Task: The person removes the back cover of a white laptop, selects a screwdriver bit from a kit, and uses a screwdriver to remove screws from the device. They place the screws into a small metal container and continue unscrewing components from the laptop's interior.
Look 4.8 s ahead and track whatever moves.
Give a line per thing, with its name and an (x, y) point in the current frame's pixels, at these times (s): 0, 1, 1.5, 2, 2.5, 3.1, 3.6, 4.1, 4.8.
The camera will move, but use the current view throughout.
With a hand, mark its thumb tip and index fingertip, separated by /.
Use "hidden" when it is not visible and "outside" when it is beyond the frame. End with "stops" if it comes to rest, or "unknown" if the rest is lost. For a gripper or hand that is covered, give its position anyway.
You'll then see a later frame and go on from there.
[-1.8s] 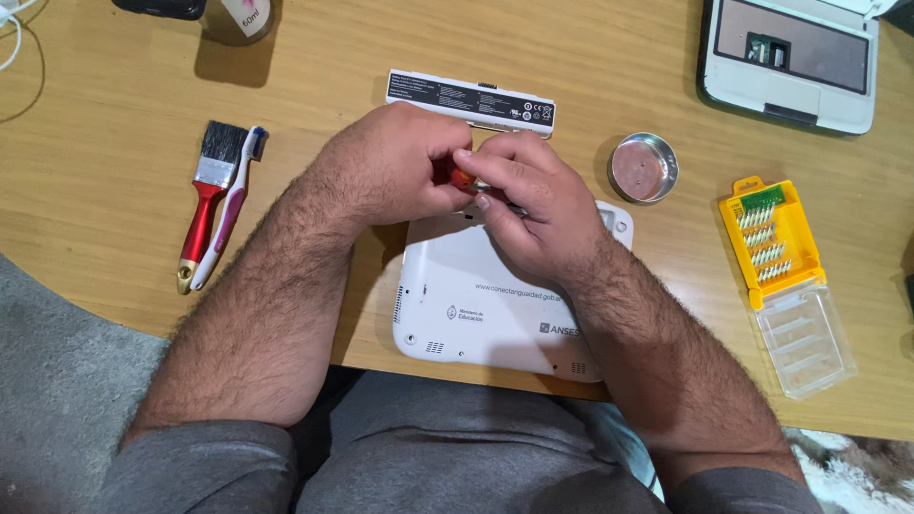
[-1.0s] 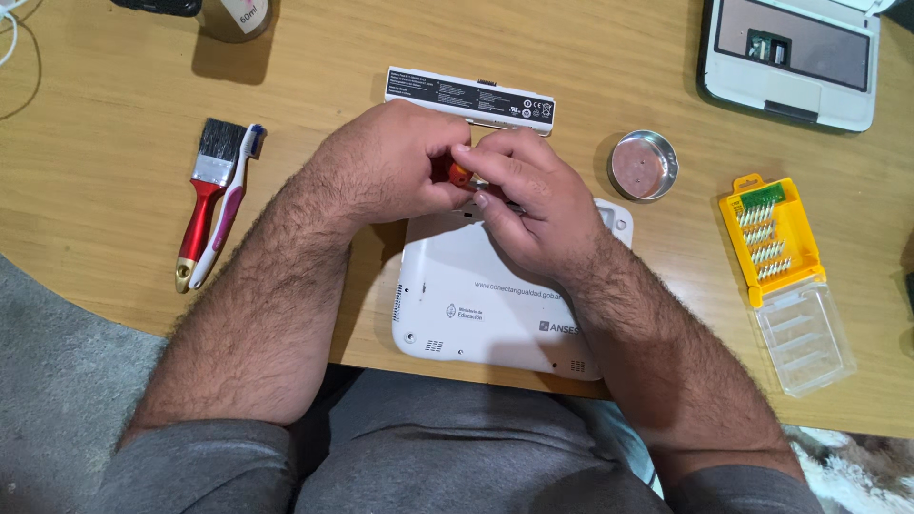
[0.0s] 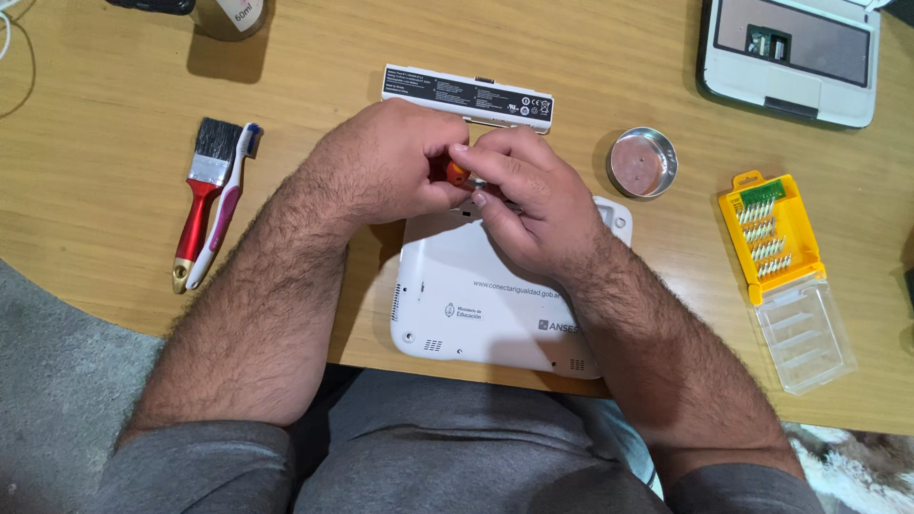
red and orange screwdriver: (457, 173) (455, 184) (454, 183) (456, 184) (457, 178) (460, 177) (456, 179) (455, 160) (427, 136)
left hand: (463, 186)/(451, 169) (452, 202)/(448, 177) (455, 194)/(446, 171) (450, 193)/(445, 175) (450, 190)/(444, 177) (451, 192)/(446, 180) (451, 192)/(446, 183) (456, 181)/(450, 172) (435, 166)/(442, 158)
right hand: (477, 189)/(453, 147) (469, 190)/(445, 158) (466, 193)/(440, 163) (466, 194)/(440, 159) (467, 198)/(445, 166) (467, 196)/(447, 167) (469, 198)/(444, 162) (478, 181)/(472, 138) (460, 190)/(444, 181)

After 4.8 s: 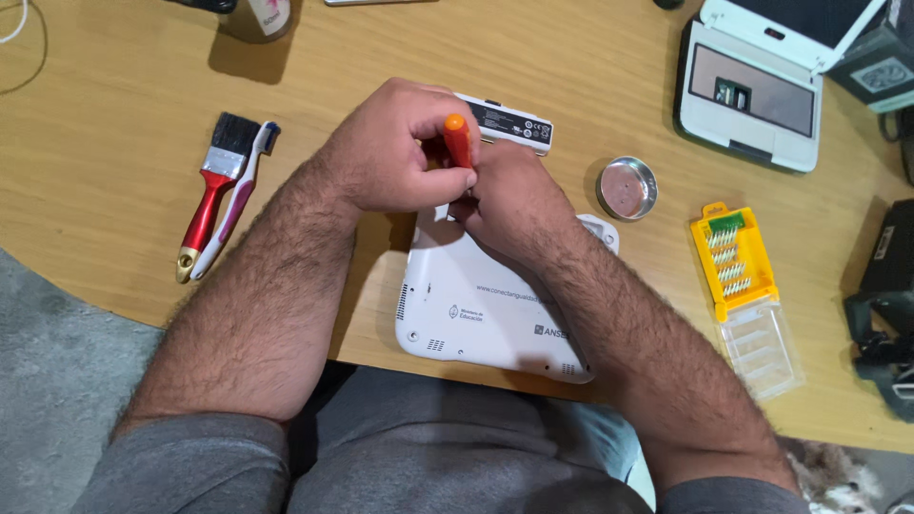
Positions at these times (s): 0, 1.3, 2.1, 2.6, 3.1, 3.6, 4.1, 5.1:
red and orange screwdriver: (458, 146) (462, 148) (509, 169) (589, 220) (697, 209) (623, 215) (613, 212) (605, 216)
left hand: (462, 173)/(471, 166) (469, 180)/(474, 167) (524, 190)/(521, 182) (585, 245)/(578, 226) (558, 167)/(567, 151) (517, 153)/(526, 151) (515, 169)/(519, 167) (515, 189)/(515, 183)
right hand: (472, 200)/(457, 191) (460, 198)/(447, 183) (632, 178)/(638, 172) (621, 232)/(635, 190) (699, 213)/(723, 181) (611, 214)/(624, 195) (607, 213)/(618, 199) (587, 215)/(601, 196)

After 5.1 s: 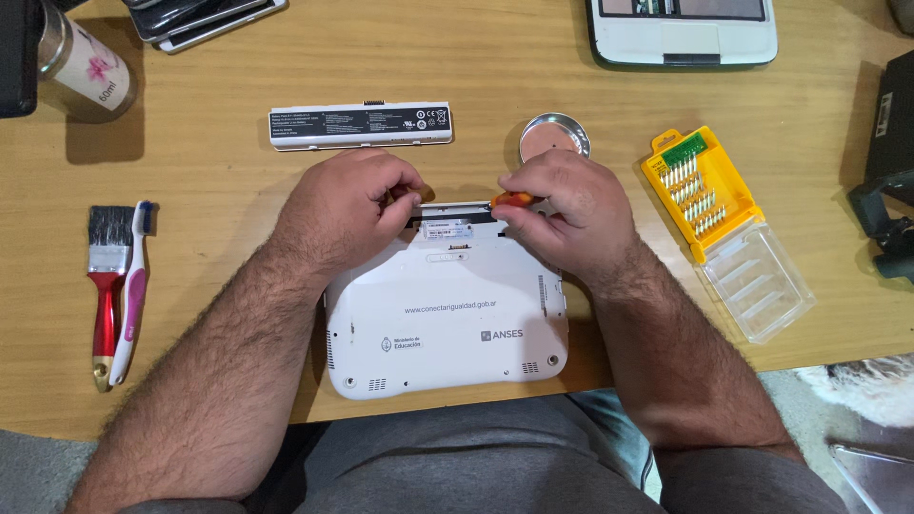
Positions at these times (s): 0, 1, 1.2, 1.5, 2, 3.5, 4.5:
left hand: (415, 196)/(415, 189) (415, 200)/(421, 193) (417, 201)/(421, 191) (416, 200)/(422, 191) (418, 199)/(422, 190) (560, 470)/(539, 447) (500, 201)/(497, 193)
right hand: (492, 206)/(499, 181) (511, 189)/(479, 190) (517, 200)/(488, 178) (505, 192)/(499, 169) (515, 188)/(508, 169) (502, 192)/(489, 182) (514, 196)/(499, 188)

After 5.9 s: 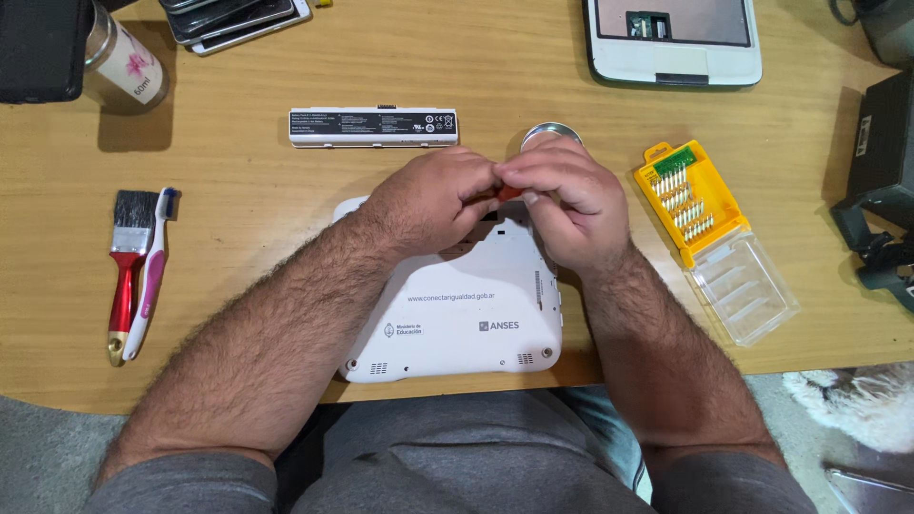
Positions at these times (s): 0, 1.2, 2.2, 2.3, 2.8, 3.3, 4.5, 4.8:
red and orange screwdriver: (507, 193) (504, 192) (505, 195) (513, 194) (518, 189) (520, 190) (458, 125) (455, 120)
left hand: (499, 203)/(493, 195) (499, 210)/(494, 194) (500, 204)/(500, 194) (501, 206)/(500, 190) (506, 201)/(502, 187) (511, 207)/(509, 192) (477, 150)/(482, 129) (472, 144)/(475, 124)
right hand: (517, 184)/(502, 176) (502, 189)/(509, 173) (522, 179)/(499, 183) (512, 191)/(500, 170) (505, 187)/(512, 160) (509, 193)/(520, 156) (538, 157)/(543, 162) (565, 141)/(568, 136)

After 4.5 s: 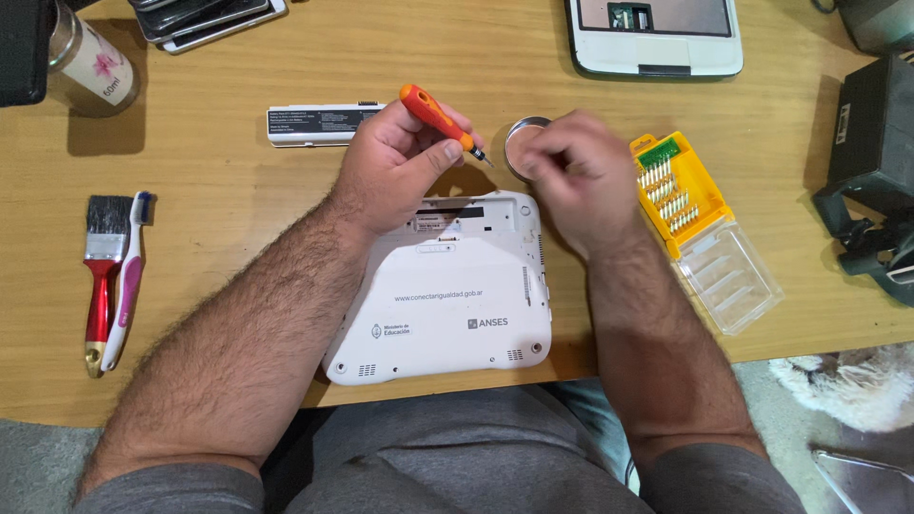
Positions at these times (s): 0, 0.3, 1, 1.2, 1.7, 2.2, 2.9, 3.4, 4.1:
red and orange screwdriver: (440, 120) (436, 115) (405, 167) (422, 176) (463, 181) (447, 193) (446, 196) (437, 192) (432, 194)
left hand: (459, 145)/(465, 124) (455, 139)/(457, 119) (409, 184)/(414, 174) (428, 193)/(427, 180) (408, 173)/(413, 156) (383, 180)/(393, 176) (391, 187)/(391, 185) (392, 188)/(394, 187) (397, 192)/(401, 195)
right hand: (522, 151)/(527, 156) (549, 134)/(552, 129) (490, 154)/(493, 124) (411, 189)/(408, 145) (454, 183)/(463, 151) (427, 198)/(432, 170) (424, 203)/(433, 177) (432, 189)/(430, 167) (443, 186)/(413, 168)

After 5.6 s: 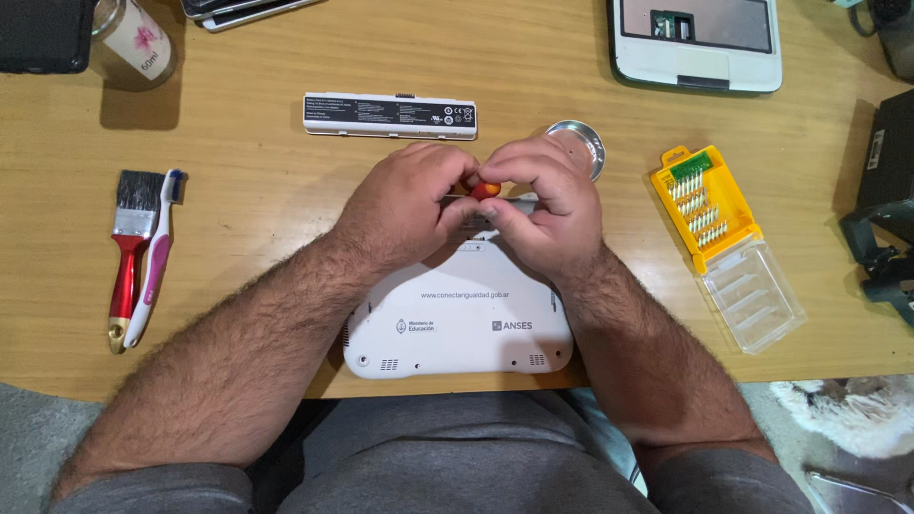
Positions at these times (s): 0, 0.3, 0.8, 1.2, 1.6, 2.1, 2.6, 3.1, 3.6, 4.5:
red and orange screwdriver: (484, 190) (482, 196) (486, 192) (477, 195) (478, 197) (478, 193) (486, 188) (500, 190) (504, 215) (689, 221)
left hand: (480, 204)/(474, 186) (481, 203)/(488, 185) (478, 202)/(479, 188) (479, 209)/(474, 188) (477, 201)/(473, 194) (475, 206)/(473, 184) (473, 201)/(474, 184) (479, 203)/(486, 185) (488, 219)/(496, 205) (486, 220)/(484, 207)
right hand: (476, 201)/(480, 170) (481, 188)/(475, 175) (486, 195)/(473, 176) (478, 192)/(472, 174) (489, 191)/(468, 187) (483, 189)/(474, 177) (484, 191)/(476, 165) (496, 192)/(500, 168) (508, 231)/(514, 221) (682, 220)/(684, 219)

